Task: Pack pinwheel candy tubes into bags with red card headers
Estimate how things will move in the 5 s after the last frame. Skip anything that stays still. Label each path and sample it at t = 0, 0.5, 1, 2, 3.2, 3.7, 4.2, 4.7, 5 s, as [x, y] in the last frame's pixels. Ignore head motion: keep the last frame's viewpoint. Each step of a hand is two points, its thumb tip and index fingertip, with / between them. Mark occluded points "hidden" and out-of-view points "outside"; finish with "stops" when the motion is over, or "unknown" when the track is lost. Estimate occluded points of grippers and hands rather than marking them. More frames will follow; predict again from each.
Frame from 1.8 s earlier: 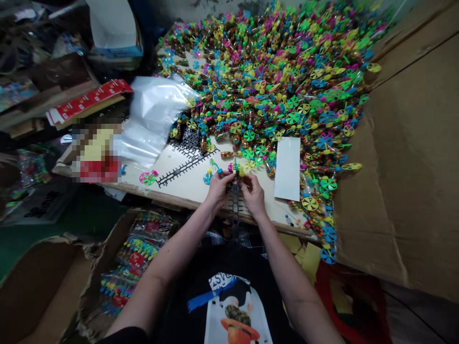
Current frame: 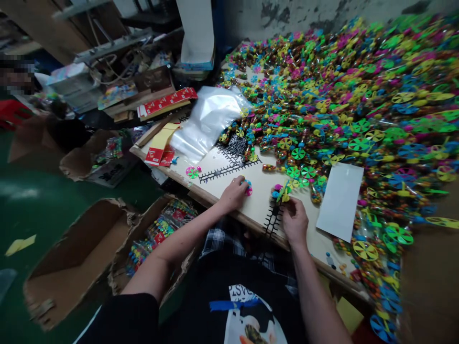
black plastic holder rack: [273, 218] [271, 217] [272, 218] [272, 218] [272, 218] [278, 222] [278, 223] [281, 224] [285, 225]
blue pinwheel with yellow cap: [247, 184] [244, 180] [241, 176] [187, 160] stops
loose pink pinwheel: [248, 191] [240, 188] hidden hidden [240, 183] stops
yellow-capped green pinwheel tube: [269, 168] [269, 168] [269, 168] [267, 168] [258, 196] [272, 200] [275, 198] stops
pink-capped green pinwheel tube: hidden hidden hidden [318, 196] [292, 209] [295, 213] [293, 210] [295, 210] [303, 209]
left hand: [241, 190]/[248, 189] [240, 187]/[242, 187] [241, 183]/[240, 183] [260, 168]/[263, 169] [270, 205]/[263, 200] [284, 211]/[275, 210] [289, 211]/[277, 212] [292, 214]/[281, 214] [276, 213]/[283, 209]
right hand: [283, 205]/[283, 199] [281, 208]/[284, 198] [284, 210]/[289, 202] [312, 197]/[312, 194] [285, 217]/[285, 211] [286, 220]/[286, 213] [285, 217]/[284, 208] [287, 220]/[287, 212] [289, 219]/[292, 210]

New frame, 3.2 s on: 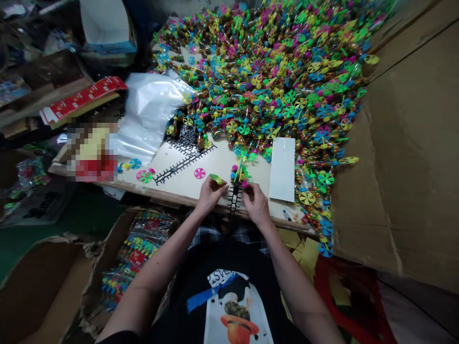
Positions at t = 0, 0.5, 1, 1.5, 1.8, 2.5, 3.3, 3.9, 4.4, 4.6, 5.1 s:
black plastic holder rack: [235, 199] [239, 199] [239, 199] [242, 199] [246, 199] [242, 199] [241, 199] [235, 196] stops
yellow-capped green pinwheel tube: [217, 181] [229, 180] [232, 177] [232, 178] [234, 178] [236, 181] [237, 181] [232, 179] stops
pink-capped green pinwheel tube: [245, 183] [248, 186] [247, 184] [249, 183] [255, 180] [249, 181] [247, 181] [240, 179] stops
blue-capped pinwheel candy tube: hidden hidden hidden hidden hidden hidden hidden hidden hidden [193, 134] [223, 186]
pink-capped green pinwheel tube: hidden hidden hidden hidden hidden hidden hidden hidden [247, 155] [263, 162] [252, 188]
left hand: [229, 186]/[222, 183] [240, 187]/[234, 189] [245, 185]/[236, 190] [247, 187]/[240, 190] [236, 191]/[241, 186] [233, 190]/[241, 189] [234, 191]/[239, 185] [217, 168]/[221, 167] [202, 136]/[196, 134] [197, 134]/[192, 132] [224, 190]/[227, 187]
right hand: [244, 192]/[244, 187] [245, 195]/[245, 189] [244, 192]/[243, 185] [247, 194]/[246, 187] [249, 193]/[250, 184] [247, 192]/[244, 185] [248, 190]/[243, 182] [261, 158]/[254, 152] [250, 158]/[247, 156] [266, 163]/[260, 160] [250, 193]/[251, 190]

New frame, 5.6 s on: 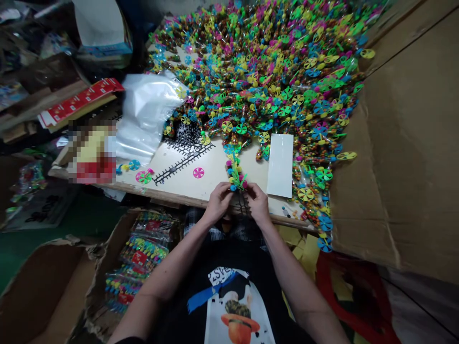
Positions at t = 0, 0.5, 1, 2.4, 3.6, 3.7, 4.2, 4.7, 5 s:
black plastic holder rack: [240, 198] [234, 190] [239, 192] stops
yellow-capped green pinwheel tube: [231, 176] [233, 175] [234, 175] [233, 172] [235, 172] [238, 172] [236, 168] stops
blue-capped pinwheel candy tube: [232, 187] [233, 179] [235, 183] [233, 180] stops
yellow-capped blue pinwheel tube: hidden hidden hidden [212, 170] [234, 188] stops
green pinwheel candy tube: hidden hidden hidden [260, 188] [246, 190] [247, 190] [244, 188] stops
left hand: [232, 191]/[238, 188] [233, 185]/[232, 180] [234, 187]/[237, 182] [214, 165]/[219, 168] [232, 193]/[234, 191] [232, 193]/[235, 191] [216, 157]/[221, 156] [229, 100]/[234, 102] [224, 100]/[227, 102]
right hand: [242, 191]/[241, 186] [240, 188]/[240, 182] [247, 186]/[243, 184] [252, 192]/[252, 187] [244, 194]/[242, 193] [244, 195]/[242, 193] [265, 172]/[259, 166] [271, 90]/[260, 88] [268, 88]/[259, 83]

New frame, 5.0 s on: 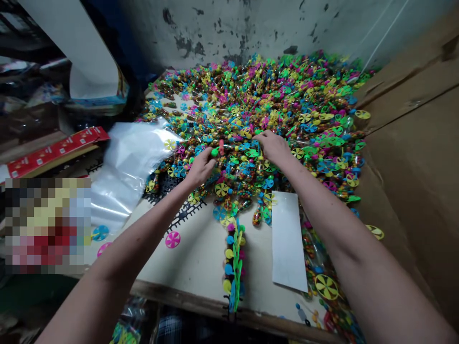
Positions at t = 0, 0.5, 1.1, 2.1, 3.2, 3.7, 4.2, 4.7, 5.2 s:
black plastic holder rack: [233, 285] [233, 285] [233, 285] [234, 291] [234, 295] stops
green-capped pink pinwheel tube: [216, 152] [203, 241] [216, 302] [224, 305] [228, 301] stops
yellow-capped blue pinwheel tube: hidden [263, 177] [248, 302] [246, 304] [243, 301] [243, 301] [243, 301] [243, 301] hidden
green-capped pink pinwheel tube: hidden hidden hidden hidden hidden hidden [205, 190] [197, 210] [209, 289]
left hand: [215, 159]/[218, 161] [204, 254]/[203, 243] [216, 308]/[218, 296] [223, 311]/[224, 301] [197, 173]/[208, 167] [206, 170]/[214, 170] [206, 201]/[211, 199] [201, 223]/[195, 219] [207, 298]/[210, 287]
right hand: [263, 145]/[253, 139] [259, 183]/[262, 176] [245, 314]/[246, 299] [246, 316]/[246, 304] [244, 183]/[233, 180] [233, 171]/[228, 170] [229, 172]/[220, 171] [227, 168]/[220, 167] [265, 220]/[264, 203]

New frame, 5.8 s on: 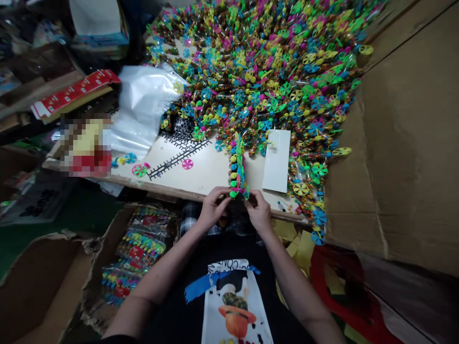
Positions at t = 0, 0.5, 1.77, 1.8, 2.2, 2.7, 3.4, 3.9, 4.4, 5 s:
green-capped pink pinwheel tube: [234, 183] hidden [234, 175] [234, 176] [234, 174] [236, 176] [236, 171] stops
green-capped pink pinwheel tube: [233, 194] [229, 182] [235, 184] stops
blue-capped green pinwheel tube: [247, 195] [243, 181] [245, 187] [245, 187] [244, 184] [244, 185] [244, 187] [244, 187] [244, 187] hidden
yellow-capped pink pinwheel tube: hidden hidden hidden hidden hidden hidden hidden hidden [211, 162] [231, 194]
blue-capped yellow pinwheel tube: hidden hidden hidden hidden hidden hidden hidden hidden [264, 180] [246, 195]
left hand: [231, 196]/[233, 194] [225, 187]/[229, 182] [233, 191]/[235, 186] [233, 191]/[236, 186] [232, 190]/[234, 187] [234, 191]/[236, 187] [221, 131]/[225, 132] [226, 126]/[232, 127] [213, 168]/[217, 166] [233, 198]/[231, 193]
right hand: [244, 198]/[244, 194] [241, 188]/[241, 184] [240, 196]/[241, 197] [237, 197]/[239, 199] [238, 193]/[240, 197] [235, 194]/[238, 199] [267, 134]/[257, 134] [262, 121]/[256, 120] [258, 186]/[255, 183] [245, 197]/[242, 195]

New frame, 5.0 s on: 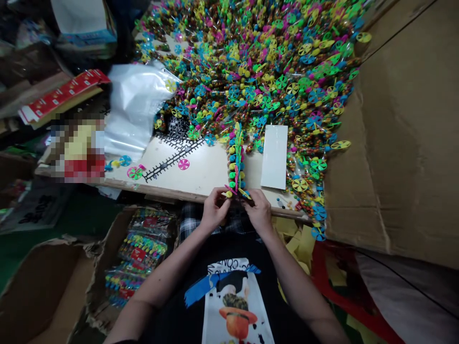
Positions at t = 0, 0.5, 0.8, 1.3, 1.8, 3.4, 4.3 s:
left hand: [230, 197]/[229, 192] [226, 190]/[231, 186] [229, 191]/[231, 188] [231, 191]/[232, 189] [218, 171]/[222, 169] unknown
right hand: [242, 197]/[240, 194] [242, 191]/[239, 189] [243, 191]/[243, 190] [243, 202]/[238, 190] [256, 183]/[247, 179] [238, 107]/[243, 106] [235, 107]/[236, 105]

